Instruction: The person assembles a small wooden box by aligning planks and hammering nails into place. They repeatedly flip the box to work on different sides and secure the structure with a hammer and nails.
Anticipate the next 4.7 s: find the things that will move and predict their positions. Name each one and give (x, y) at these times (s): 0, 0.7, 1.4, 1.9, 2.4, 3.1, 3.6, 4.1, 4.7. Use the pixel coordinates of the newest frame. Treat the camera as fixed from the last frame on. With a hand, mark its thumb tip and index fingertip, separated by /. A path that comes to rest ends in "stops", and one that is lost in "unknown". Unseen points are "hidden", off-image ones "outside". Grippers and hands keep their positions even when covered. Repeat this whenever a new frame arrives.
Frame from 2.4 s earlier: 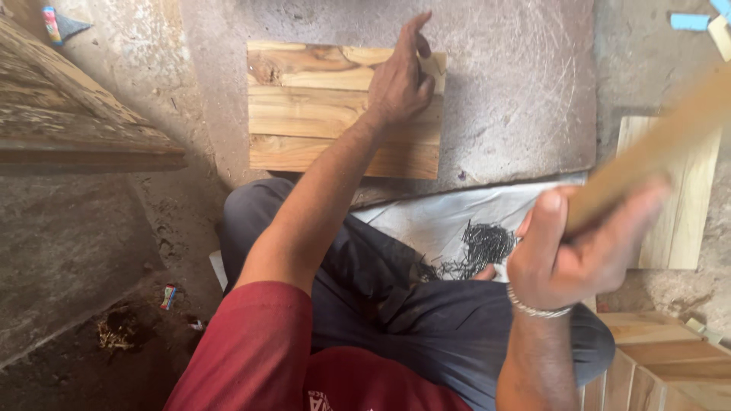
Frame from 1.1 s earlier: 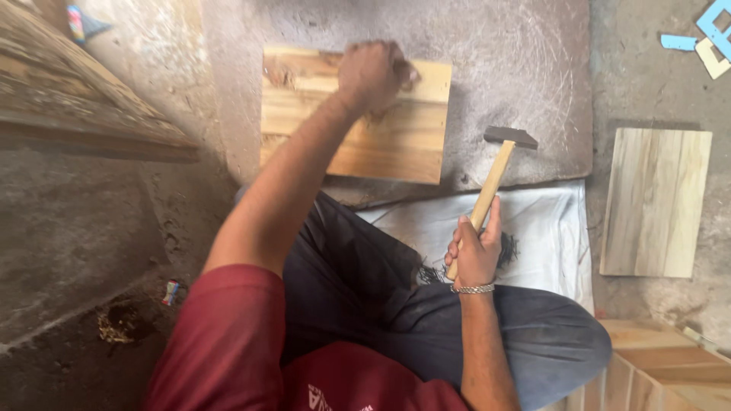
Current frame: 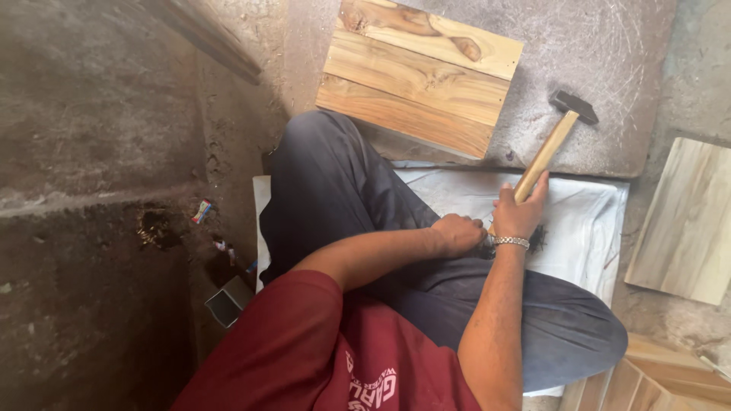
wooden-handled hammer: (545, 154) (519, 134) stops
small black nail: hidden hidden hidden hidden hidden hidden hidden (463, 196) (491, 23)
left hand: (473, 244)/(473, 239) (466, 237)/(474, 226) (408, 265)/(416, 265) (400, 267)/(407, 267) (427, 239)/(432, 236) (451, 233)/(455, 233) (453, 239)/(460, 236) (458, 191)/(465, 186) (488, 23)/(485, 17)
right hand: (504, 186)/(546, 172) (507, 33)/(514, 17) (496, 30)/(501, 28) unknown

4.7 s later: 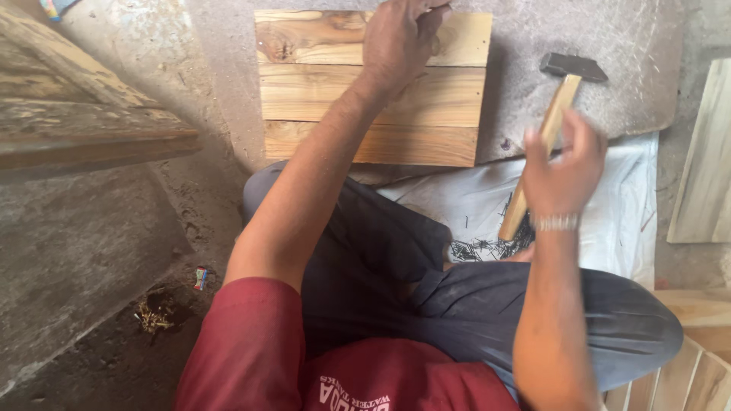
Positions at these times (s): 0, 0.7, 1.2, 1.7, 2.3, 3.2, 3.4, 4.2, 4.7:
wooden-handled hammer: (549, 131) (545, 126) (487, 85) (497, 68) (634, 46) (517, 82) (520, 145) (555, 170) (553, 149)
left hand: (441, 11)/(436, 3) (438, 14)/(441, 7) (430, 21)/(426, 7) (434, 20)/(428, 6) (415, 19)/outside (409, 12)/outside (417, 24)/outside (480, 256)/(483, 239) (475, 249)/(476, 244)
right hand: (524, 133)/(557, 110) (513, 181)/(547, 146) (479, 158)/(507, 112) (490, 158)/(523, 108) (545, 148)/(599, 113) (480, 174)/(519, 133) (491, 207)/(531, 171) (541, 207)/(555, 173) (517, 192)/(550, 165)

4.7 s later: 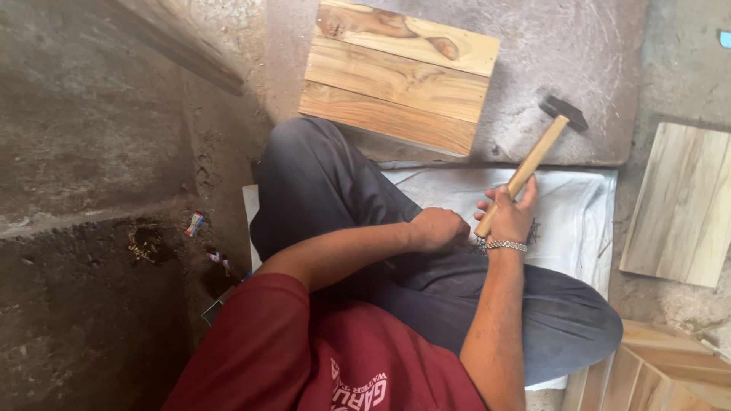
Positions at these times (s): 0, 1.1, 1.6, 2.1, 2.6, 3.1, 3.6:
wooden-handled hammer: (533, 158) (519, 91) (519, 91) (539, 126) (523, 103) (366, 2) (361, 3)
small black nail: hidden outside outside outside outside stops
left hand: (455, 241)/(457, 238) outside outside outside outside (358, 5)/outside (360, 6)/outside
right hand: (501, 189)/(529, 176) outside/(377, 1) (372, 2)/outside (503, 146)/(547, 134) (489, 145)/(516, 126) (373, 77)/(390, 27) (378, 73)/(388, 17)

